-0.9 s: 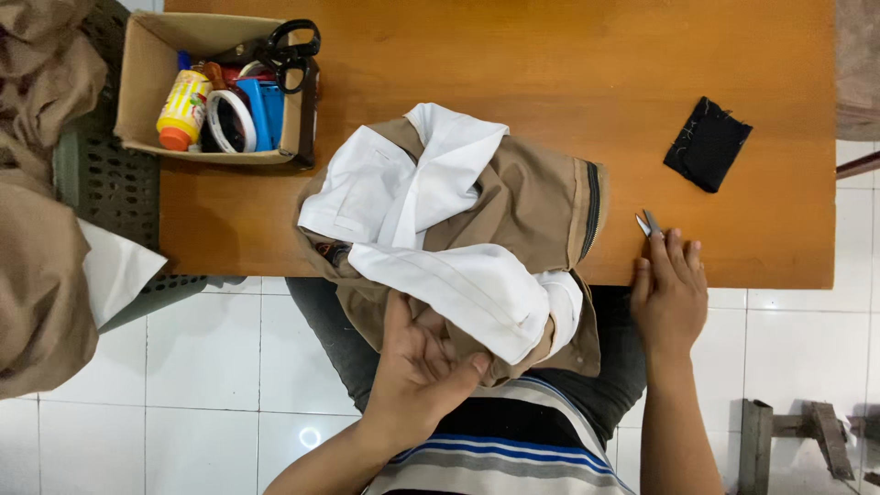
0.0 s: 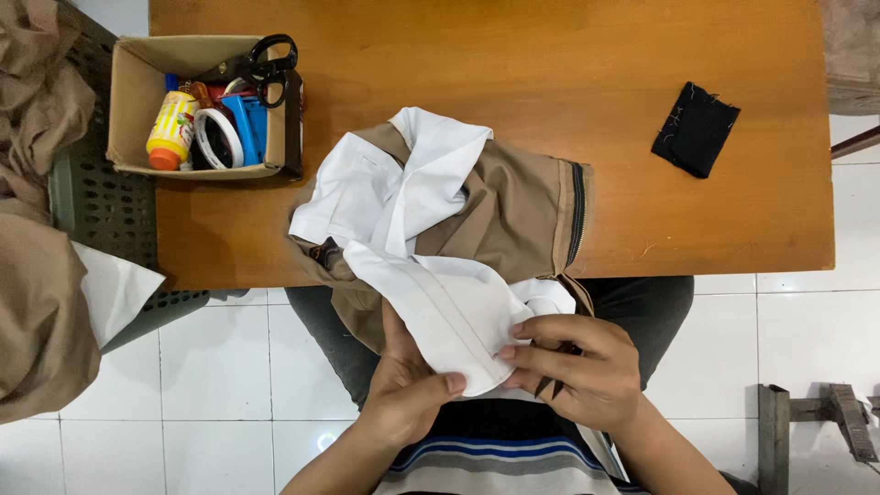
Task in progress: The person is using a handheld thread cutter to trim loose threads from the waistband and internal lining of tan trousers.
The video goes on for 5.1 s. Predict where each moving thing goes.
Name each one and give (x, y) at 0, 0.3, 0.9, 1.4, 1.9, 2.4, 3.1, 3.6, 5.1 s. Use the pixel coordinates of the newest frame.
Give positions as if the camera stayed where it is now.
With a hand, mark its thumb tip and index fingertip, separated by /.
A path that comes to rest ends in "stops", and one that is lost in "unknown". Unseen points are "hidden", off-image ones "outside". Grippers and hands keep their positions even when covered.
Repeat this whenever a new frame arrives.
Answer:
small metal thread cutter: (549, 388) (556, 386) (607, 357) (552, 378) (522, 379) (520, 379) (521, 375) (515, 375) (546, 390)
left hand: (461, 383)/(414, 277) (451, 382)/(413, 272) (492, 412)/(420, 289) (467, 362)/(428, 291) (475, 369)/(435, 293) (476, 369)/(435, 293) (479, 369)/(434, 287) (504, 393)/(438, 283) (499, 380)/(442, 287)
right hand: (504, 380)/(506, 352) (516, 373)/(507, 354) (567, 355)/(606, 321) (542, 397)/(541, 342) (516, 382)/(512, 357) (512, 381)/(509, 358) (516, 380)/(515, 353) (519, 371)/(516, 358) (533, 390)/(552, 363)

